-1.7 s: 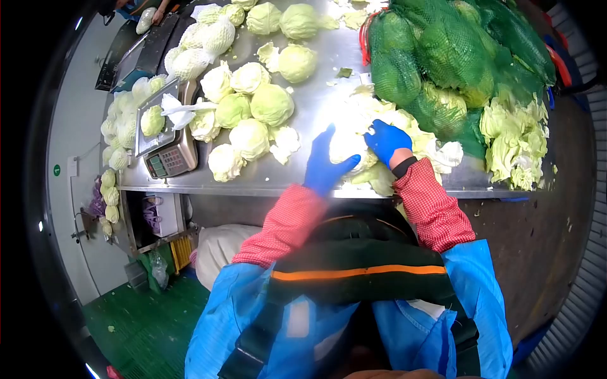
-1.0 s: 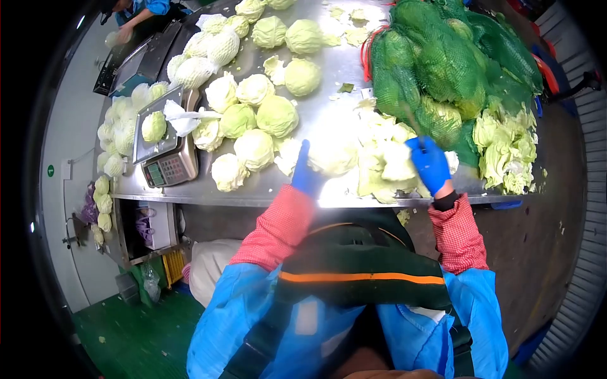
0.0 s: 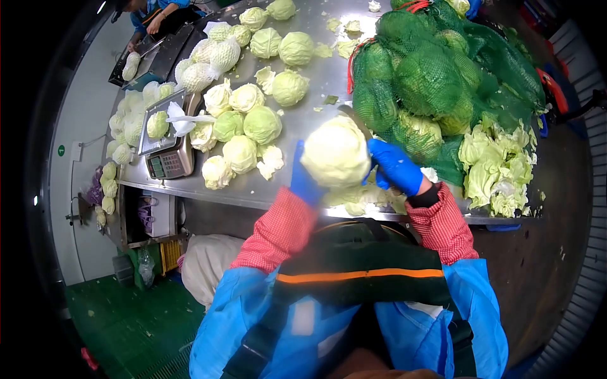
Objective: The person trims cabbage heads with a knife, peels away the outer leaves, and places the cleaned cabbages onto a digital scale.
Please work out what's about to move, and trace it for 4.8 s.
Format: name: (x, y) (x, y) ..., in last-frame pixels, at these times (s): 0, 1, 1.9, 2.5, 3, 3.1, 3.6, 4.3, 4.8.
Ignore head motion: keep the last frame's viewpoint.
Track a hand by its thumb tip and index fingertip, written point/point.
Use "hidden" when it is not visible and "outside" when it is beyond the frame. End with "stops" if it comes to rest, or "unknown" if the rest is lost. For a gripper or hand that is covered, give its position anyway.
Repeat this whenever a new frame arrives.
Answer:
curved trimming knife: (357, 121) (368, 132) (348, 131) (363, 126) (376, 121) (383, 119) (417, 109) (331, 112) (306, 164)
pale cabbage head: (336, 153) (342, 159) (324, 158) (314, 159) (316, 160) (320, 161) (308, 148) (301, 140) (236, 63)
bunch of loose cabbage leaves: (370, 192) (370, 192) (370, 192) (370, 192) (370, 192) (370, 192) (370, 192) (370, 192) (365, 158)
left hand: (306, 139)/(332, 130) (343, 167)/(326, 134) (324, 167)/(310, 131) (315, 171)/(309, 132) (320, 174)/(312, 135) (322, 175)/(316, 135) (281, 132)/(307, 124) (270, 128)/(299, 123) (244, 65)/(226, 51)
right hand: (371, 142)/(361, 150) (367, 157)/(369, 156) (350, 159)/(349, 160) (340, 168)/(364, 122) (362, 144)/(366, 138) (334, 154)/(346, 127) (395, 132)/(387, 132) (327, 136)/(332, 131) (307, 168)/(312, 153)

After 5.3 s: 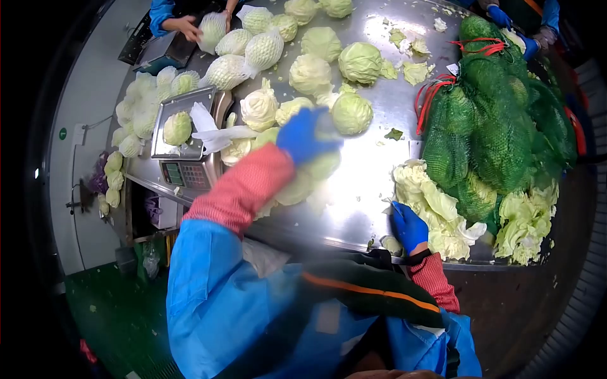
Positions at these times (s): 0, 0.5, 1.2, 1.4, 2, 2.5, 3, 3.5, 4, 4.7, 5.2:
curved trimming knife: (367, 186) (371, 162) (381, 188) (382, 179) (383, 164) (388, 188) (416, 171) (375, 197) (404, 179) (379, 192) hidden
large light green cabbage head: (321, 159) (355, 191) (375, 185) (375, 185) (362, 203) (349, 201) (343, 211) (353, 213) (380, 207) (372, 194) (365, 204)
left hand: (337, 145)/(325, 107) (356, 169)/(368, 180) (383, 202)/(355, 167) (386, 197)/(353, 163) (363, 226)/(344, 183) (356, 222)/(329, 186) (330, 208)/(346, 194) (340, 212)/(359, 192) (374, 243)/(353, 191) (382, 204)/(352, 174) (372, 225)/(352, 182)
right hand: (396, 214)/(397, 205) (374, 183)/(371, 175) (397, 210)/(398, 208) (399, 191)/(401, 192) (382, 172)/(391, 172) (381, 210)/(384, 204) (410, 192)/(415, 181) (376, 232)/(377, 203) (412, 202)/(392, 208) (392, 207)/(397, 208) (380, 186)/(388, 178)

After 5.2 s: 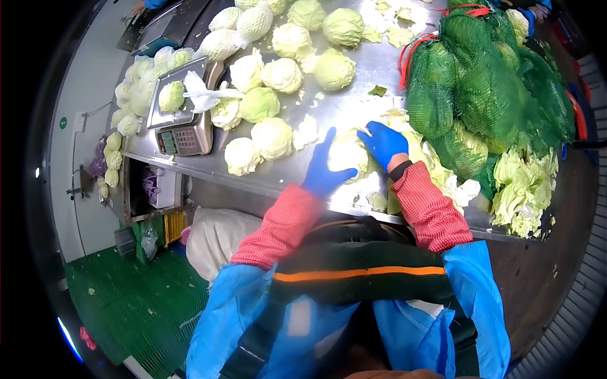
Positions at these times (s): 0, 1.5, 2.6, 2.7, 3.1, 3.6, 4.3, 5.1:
curved trimming knife: hidden (371, 133) (363, 144) (363, 145) (356, 190) hidden hidden hidden
large light green cabbage head: (348, 156) (346, 145) (304, 100) stops
pale yellow-green cabbage head: (271, 137) (271, 137) (279, 131) (290, 146) (330, 139) (351, 137) (362, 131) (337, 139)
left hand: (354, 174)/(332, 131) (323, 139)/(348, 129) (288, 139)/(267, 113) (289, 138)/(291, 120) (336, 166)/(309, 126) (358, 143)/(324, 112) (371, 150)/(343, 105) (342, 152)/(316, 120)
right hand: (361, 134)/(370, 129) (369, 174)/(379, 143) (371, 170)/(379, 159) (362, 164)/(369, 146) (349, 157)/(339, 170) (392, 160)/(388, 152) (389, 136)/(391, 138) (376, 126)/(384, 127)

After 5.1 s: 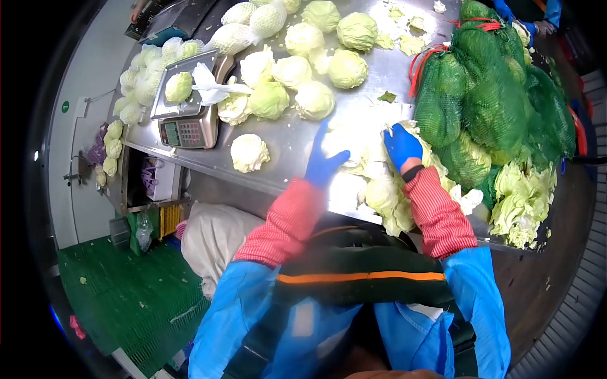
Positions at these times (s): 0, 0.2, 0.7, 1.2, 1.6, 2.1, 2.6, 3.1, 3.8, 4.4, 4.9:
curved trimming knife: hidden hidden (377, 120) (365, 140) (424, 121) (367, 133) (416, 125) (351, 155) (365, 140) (371, 145) (366, 144)
pale yellow-green cabbage head: (346, 142) (338, 140) (345, 144) (350, 155) (351, 158) (340, 159) (323, 152) (286, 147) (283, 134) stops
green cabbage head: (268, 99) (268, 99) (268, 99) (268, 99) (268, 99) (268, 99) (268, 99) (268, 99) (269, 93) (346, 152) (357, 150)
left hand: (351, 155)/(327, 121) (353, 153)/(320, 117) (360, 162)/(322, 122) (367, 170)/(329, 130) (339, 155)/(344, 140) (323, 148)/(348, 136) (296, 142)/(326, 132) (301, 158)/(283, 125) (272, 96)/(257, 77) (356, 166)/(335, 130) (367, 162)/(345, 126)
right hand: (385, 132)/(392, 133) (383, 132)/(399, 122) (369, 146)/(376, 136) (377, 164)/(377, 136) (413, 148)/(408, 130) (365, 162)/(367, 144) (395, 158)/(399, 159) (357, 170)/(365, 142) (366, 158)/(363, 146) (365, 153)/(370, 139) (384, 159)/(385, 159)

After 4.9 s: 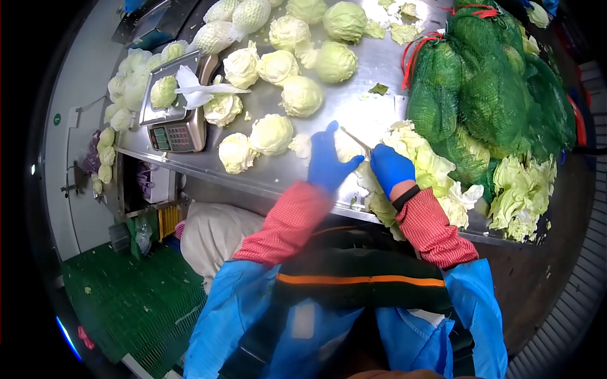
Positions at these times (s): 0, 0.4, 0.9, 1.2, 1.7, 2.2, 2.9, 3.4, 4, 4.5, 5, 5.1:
curved trimming knife: (357, 140) (363, 113) (355, 118) (369, 126) (364, 135) (415, 126) (362, 143) (359, 153) (363, 144) (368, 134) (371, 135) (367, 138)
green cabbage head: (348, 148) (345, 152) (332, 152) (338, 151) (346, 163) (336, 158) (341, 165) (343, 159) (333, 166) (345, 163) (353, 169) (353, 169)
left hand: (359, 160)/(334, 124) (351, 170)/(335, 132) (349, 169)/(315, 129) (353, 171)/(319, 130) (354, 181)/(333, 137) (309, 155)/(334, 138) (348, 177)/(328, 139) (356, 168)/(327, 134) (334, 175)/(318, 138) (352, 179)/(334, 134) (348, 174)/(344, 142) (348, 172)/(344, 143)
right hand: (377, 156)/(378, 156) (362, 131)/(372, 123) (353, 146)/(357, 132) (365, 153)/(366, 145) (361, 164)/(369, 151) (409, 144)/(413, 150) (366, 172)/(362, 152) (375, 168)/(378, 166) (379, 139)/(386, 136) (366, 162)/(367, 156) (367, 169)/(369, 148) (367, 168)/(371, 148)

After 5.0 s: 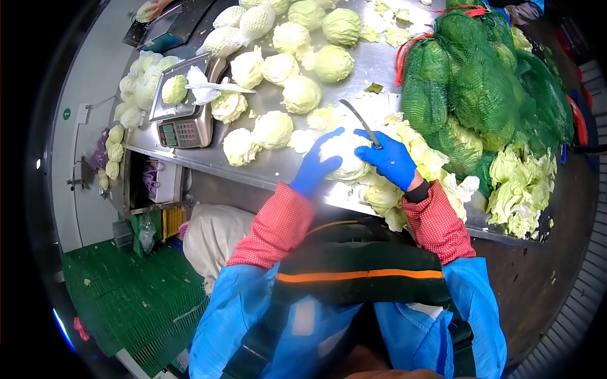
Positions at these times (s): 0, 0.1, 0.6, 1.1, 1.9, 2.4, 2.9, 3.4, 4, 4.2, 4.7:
curved trimming knife: (361, 122) (358, 126) (428, 108) (372, 122) hidden hidden (349, 145) (354, 117) (374, 124) (372, 132) (365, 122)
green cabbage head: (345, 155) (345, 155) (336, 146) (344, 147) (292, 155) (285, 155) stops
ragged pale cabbage head: (229, 105) (229, 105) (229, 105) (229, 105) (229, 105) (234, 107) (234, 108) (333, 152) (351, 134) (352, 130) (355, 128)
white paper sheet: (230, 88) (230, 88) (230, 88) (230, 88) (230, 88) (230, 88) (248, 95) (358, 103) stops
bunch of loose cabbage leaves: (424, 161) (424, 161) (424, 161) (424, 161) (397, 160) (406, 159) (425, 165) stops
left hand: (340, 160)/(338, 132) (340, 158)/(338, 134) (314, 140)/(343, 130) (321, 135)/(339, 124) (297, 164)/(286, 132) (232, 97)/(214, 96) (225, 96)/(226, 94) (328, 130)/(335, 131) (357, 151)/(332, 111) (360, 139)/(333, 104) (369, 137)/(343, 104)
right hand: (357, 152)/(361, 136) (357, 153)/(362, 136) (414, 128)/(411, 128) (362, 156)/(373, 133) (335, 150)/(345, 132) (354, 167)/(357, 141) (354, 161)/(360, 138) (360, 151)/(365, 127) (382, 143)/(380, 143) stops

